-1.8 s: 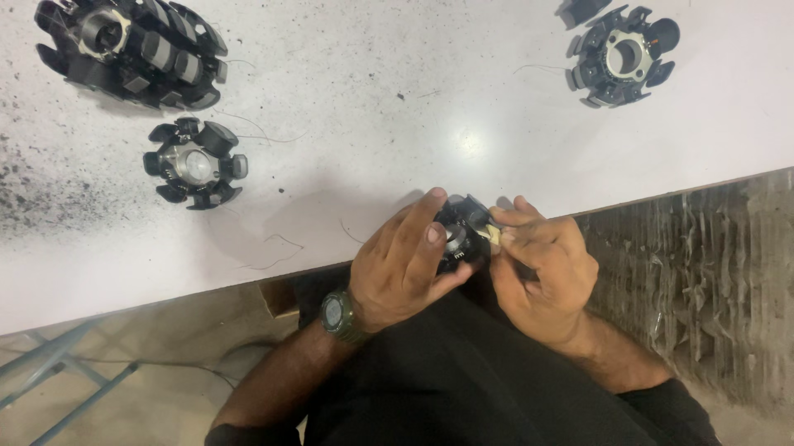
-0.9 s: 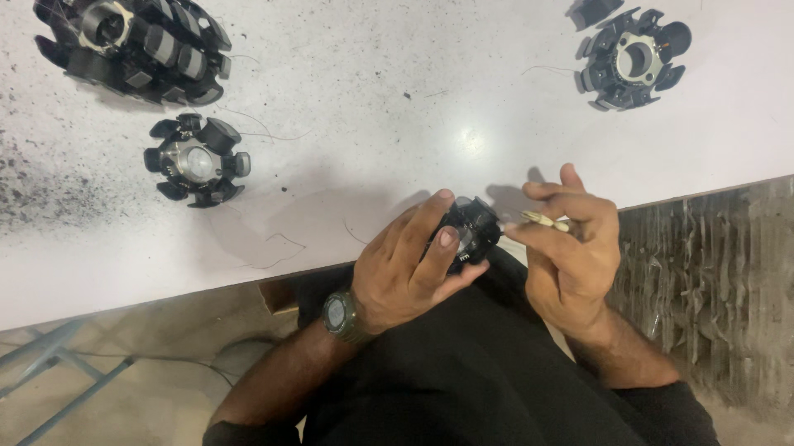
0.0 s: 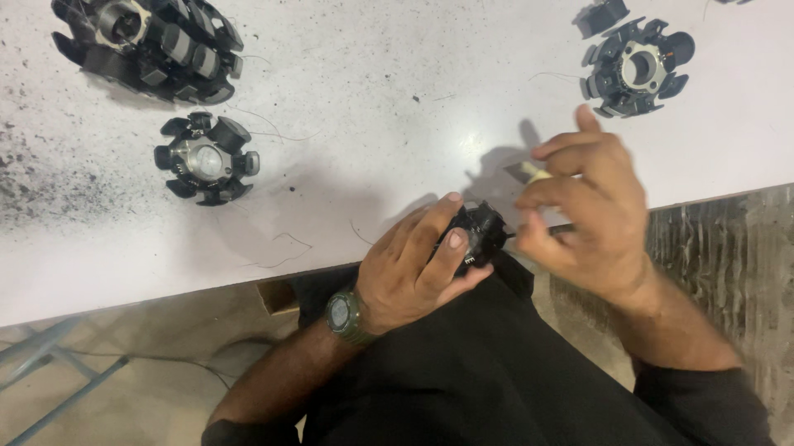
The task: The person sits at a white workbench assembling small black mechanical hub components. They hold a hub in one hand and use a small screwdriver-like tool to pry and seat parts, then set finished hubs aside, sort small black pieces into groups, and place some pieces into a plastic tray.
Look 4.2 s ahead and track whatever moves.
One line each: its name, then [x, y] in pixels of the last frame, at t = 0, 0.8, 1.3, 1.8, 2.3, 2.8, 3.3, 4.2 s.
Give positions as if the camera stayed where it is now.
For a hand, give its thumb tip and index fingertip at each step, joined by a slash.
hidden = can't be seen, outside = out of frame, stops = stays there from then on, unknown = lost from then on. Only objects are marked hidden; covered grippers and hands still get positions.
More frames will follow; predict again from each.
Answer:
small blade tool with taped handle: [530, 172] [526, 157] [544, 187] [458, 171] [467, 208] [462, 213] [461, 208] [483, 192]
black hub with metal center: [470, 237] [502, 120] [549, 52] stops
black hub with metal center: [206, 159] [206, 159] [407, 194] [402, 191] [416, 194] stops
left hand: [494, 268]/[461, 229] [304, 150]/[115, 93] [453, 223]/[382, 173] [355, 226]/[342, 217] [421, 197]/[408, 183] [416, 197]/[410, 181] [425, 193]/[414, 186] [410, 199]/[389, 182]
right hand: [518, 203]/[527, 196] [514, 189]/[505, 172] [535, 207]/[537, 203] [450, 186]/[469, 155] [461, 211]/[476, 195] [447, 209]/[456, 194] [450, 209]/[455, 189] [468, 193]/[484, 177]

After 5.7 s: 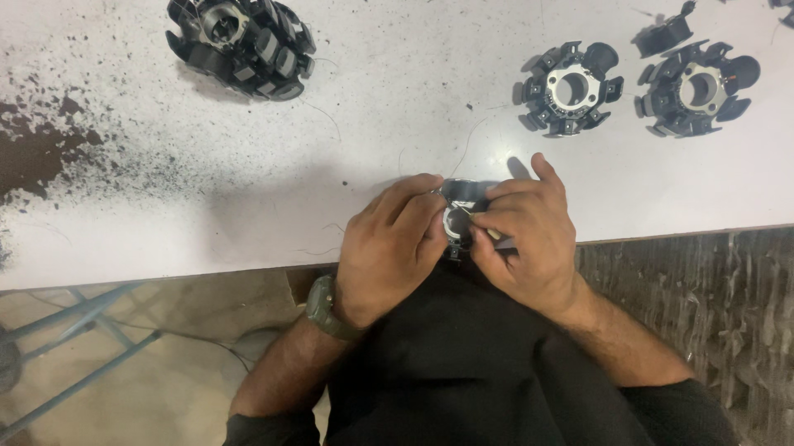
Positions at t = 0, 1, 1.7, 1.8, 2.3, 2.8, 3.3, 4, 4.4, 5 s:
small blade tool with taped handle: [484, 227] [625, 190] [710, 164] [617, 171] [610, 171] [603, 189] [521, 187] [515, 230] [517, 228] [526, 222]
black hub with metal center: [571, 89] [582, 88] [345, 193] [282, 204] [173, 211] stops
black hub with metal center: [457, 219] [606, 190] [693, 119] stops
black hub with metal center: [220, 26] [220, 26] [220, 26] [220, 26] [306, 116] [464, 202] [485, 206] [474, 212] stops
black hub with metal center: [247, 48] [247, 48] [247, 48] [247, 48] [318, 122] [344, 141] stops
left hand: [441, 215]/[437, 200] [585, 171]/[591, 48] [367, 211]/[360, 172] [305, 207]/[265, 149] [347, 179]/[212, 31] [484, 239]/[478, 134] [508, 229]/[490, 200] [476, 223]/[473, 209] [472, 211]/[465, 207] [469, 210]/[456, 190]
right hand: [475, 226]/[483, 221] [611, 184]/[624, 175] [696, 169]/[732, 163] [621, 177]/[646, 171] [608, 179]/[634, 160] [602, 205]/[633, 194] [521, 200]/[539, 181] [501, 227]/[511, 212] [503, 225]/[516, 213] [514, 216]/[528, 205]

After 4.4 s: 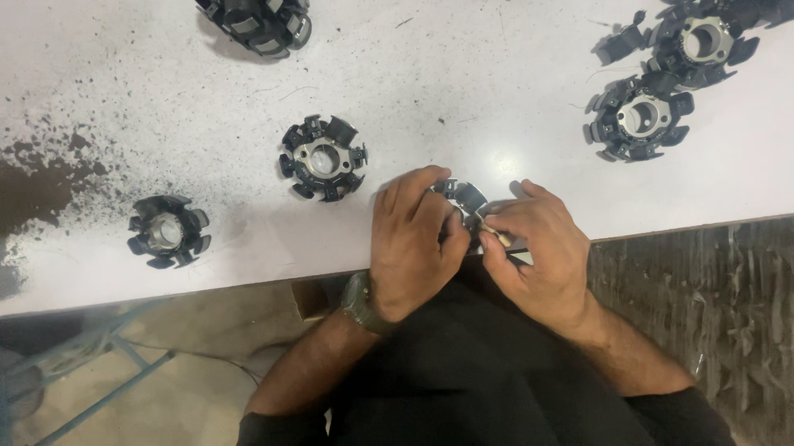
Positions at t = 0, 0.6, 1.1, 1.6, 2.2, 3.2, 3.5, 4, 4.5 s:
small blade tool with taped handle: [495, 232] [503, 226] [496, 219] [490, 237] [483, 240] [553, 137] [569, 130] [590, 120] [474, 212]
black hub with metal center: [169, 230] [169, 230] [169, 230] [169, 230] [169, 230] outside outside stops
black hub with metal center: [452, 217] [453, 220] [451, 217] [457, 222] [457, 226] [531, 149] [546, 143] [565, 132] [576, 139]
black hub with metal center: [323, 157] [323, 157] [323, 157] [323, 157] [323, 157] [323, 157] [323, 157] [403, 205] [428, 214]
left hand: [454, 217]/[445, 214] [449, 217]/[433, 198] [437, 204]/[436, 191] [439, 206]/[439, 192] [438, 231]/[435, 216] outside [279, 199]/[125, 118] [435, 235]/[392, 127] [426, 213]/[409, 213]
right hand: [483, 230]/[492, 217] [492, 220]/[503, 209] [482, 214]/[492, 204] [476, 232]/[483, 224] [474, 237]/[482, 231] [551, 146]/[564, 145] [560, 137]/[577, 124] [583, 128]/[603, 111] [468, 217]/[474, 206]

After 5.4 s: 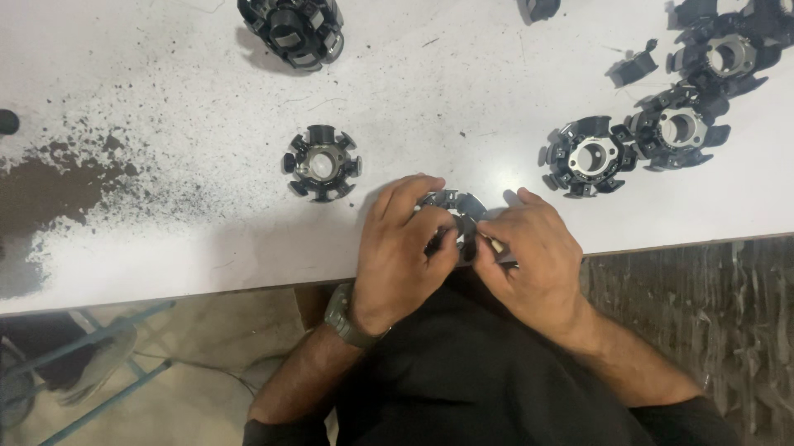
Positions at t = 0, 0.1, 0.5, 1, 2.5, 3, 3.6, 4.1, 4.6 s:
small blade tool with taped handle: [493, 242] [492, 243] [495, 242] [496, 240] [501, 217] [483, 239] [542, 199] [592, 165] [467, 241]
black hub with metal center: [591, 156] [591, 156] [591, 156] [591, 156] [591, 156] [591, 156] [591, 156] [634, 122] [652, 110]
black hub with metal center: [452, 227] [452, 227] [454, 224] [454, 226] [460, 230] [459, 231] [458, 232] [560, 169] [580, 155]
black hub with metal center: [321, 164] [321, 164] [321, 164] [321, 164] [321, 164] [321, 164] [321, 164] [415, 218] [424, 225]
left hand: [451, 235]/[445, 224] [459, 238]/[453, 228] [455, 223]/[447, 221] [456, 223]/[447, 219] [447, 225]/[451, 213] [442, 219]/[437, 208] [435, 236]/[425, 222] [445, 253]/[410, 165] [423, 227]/[413, 219]
right hand: [478, 239]/[486, 224] [479, 240]/[484, 225] [482, 244]/[489, 232] [483, 238]/[487, 225] [484, 217]/[491, 205] [472, 238]/[478, 228] [476, 237]/[475, 225] [584, 165]/[595, 160] [456, 242]/[462, 230]

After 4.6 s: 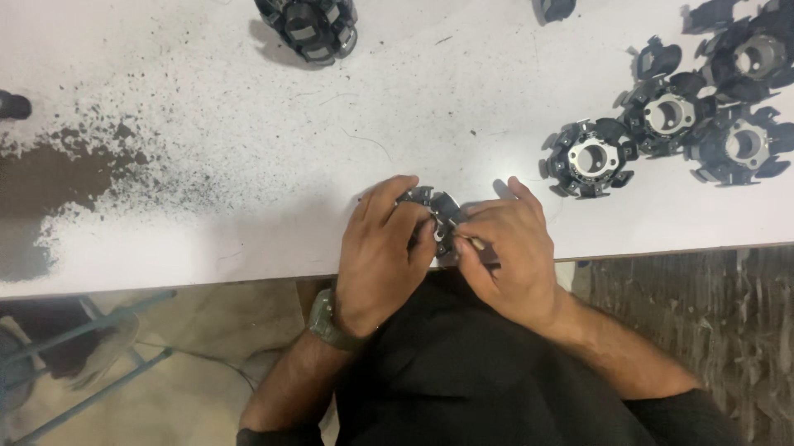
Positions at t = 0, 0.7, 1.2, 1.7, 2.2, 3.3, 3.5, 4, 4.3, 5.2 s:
small blade tool with taped handle: [474, 240] [466, 238] [468, 231] [469, 223] [477, 223] [469, 243] [464, 239] [450, 226] [533, 163] [548, 234]
black hub with metal center: [431, 223] [429, 223] [429, 220] [426, 221] [429, 226] [438, 231] [438, 230] [436, 229] [515, 114] [540, 68]
black hub with metal center: [300, 9] [300, 9] [300, 9] [300, 9] [300, 9] hidden hidden hidden hidden [449, 232]
left hand: [429, 225]/[421, 216] [430, 224]/[421, 220] [427, 222]/[420, 214] [430, 223]/[415, 204] [418, 213]/[415, 201] [426, 224]/[419, 214] [425, 225]/[418, 216] [428, 246]/[423, 235] [358, 70]/outside [457, 270]/[467, 171]
right hand: [463, 241]/[469, 229] [455, 238]/[457, 223] [457, 236]/[452, 227] [461, 221]/[467, 210] [461, 221]/[467, 210] [460, 242]/[468, 240] [458, 241]/[463, 235] [458, 235]/[459, 234] [527, 167]/[537, 163] [547, 240]/[573, 231]

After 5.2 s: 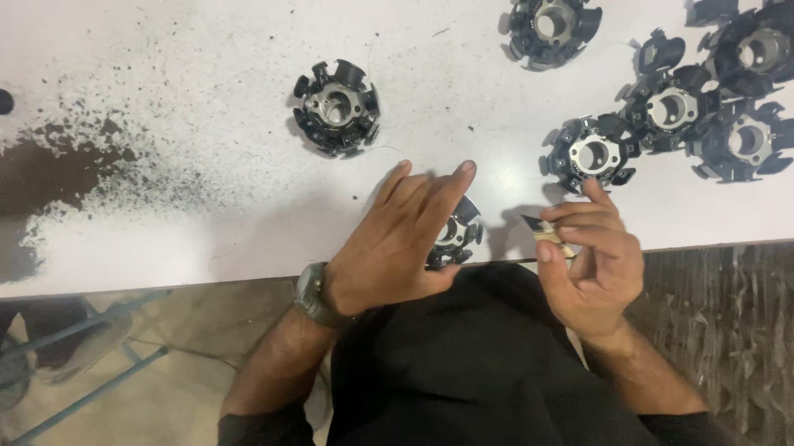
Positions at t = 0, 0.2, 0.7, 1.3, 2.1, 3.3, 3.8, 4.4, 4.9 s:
small blade tool with taped handle: [547, 233] [513, 243] [487, 246] [487, 242] [493, 232] [479, 238] [464, 221] [551, 225] [479, 243]
black hub with metal center: [445, 232] [447, 229] [446, 227] [448, 226] [445, 228] [456, 235] [458, 232] [520, 104] [520, 104]
black hub with metal center: [335, 107] [335, 107] [335, 107] [335, 107] [335, 107] [335, 107] [335, 107] [415, 210] [438, 223]
left hand: [454, 269]/[464, 168] [465, 257]/[459, 220] [445, 230]/[439, 218] [451, 228]/[442, 223] [433, 214]/[431, 203] [437, 230]/[433, 220] [435, 255]/[431, 240] [429, 230]/[425, 132] [444, 237]/[430, 220]
right hand: [546, 239]/[573, 230] [510, 247]/[526, 236] [476, 242]/[483, 231] [475, 243]/[480, 230] [485, 231]/[491, 222] [476, 245]/[481, 238] [474, 223]/[473, 220] [545, 227]/[564, 221] [473, 244]/[483, 235]

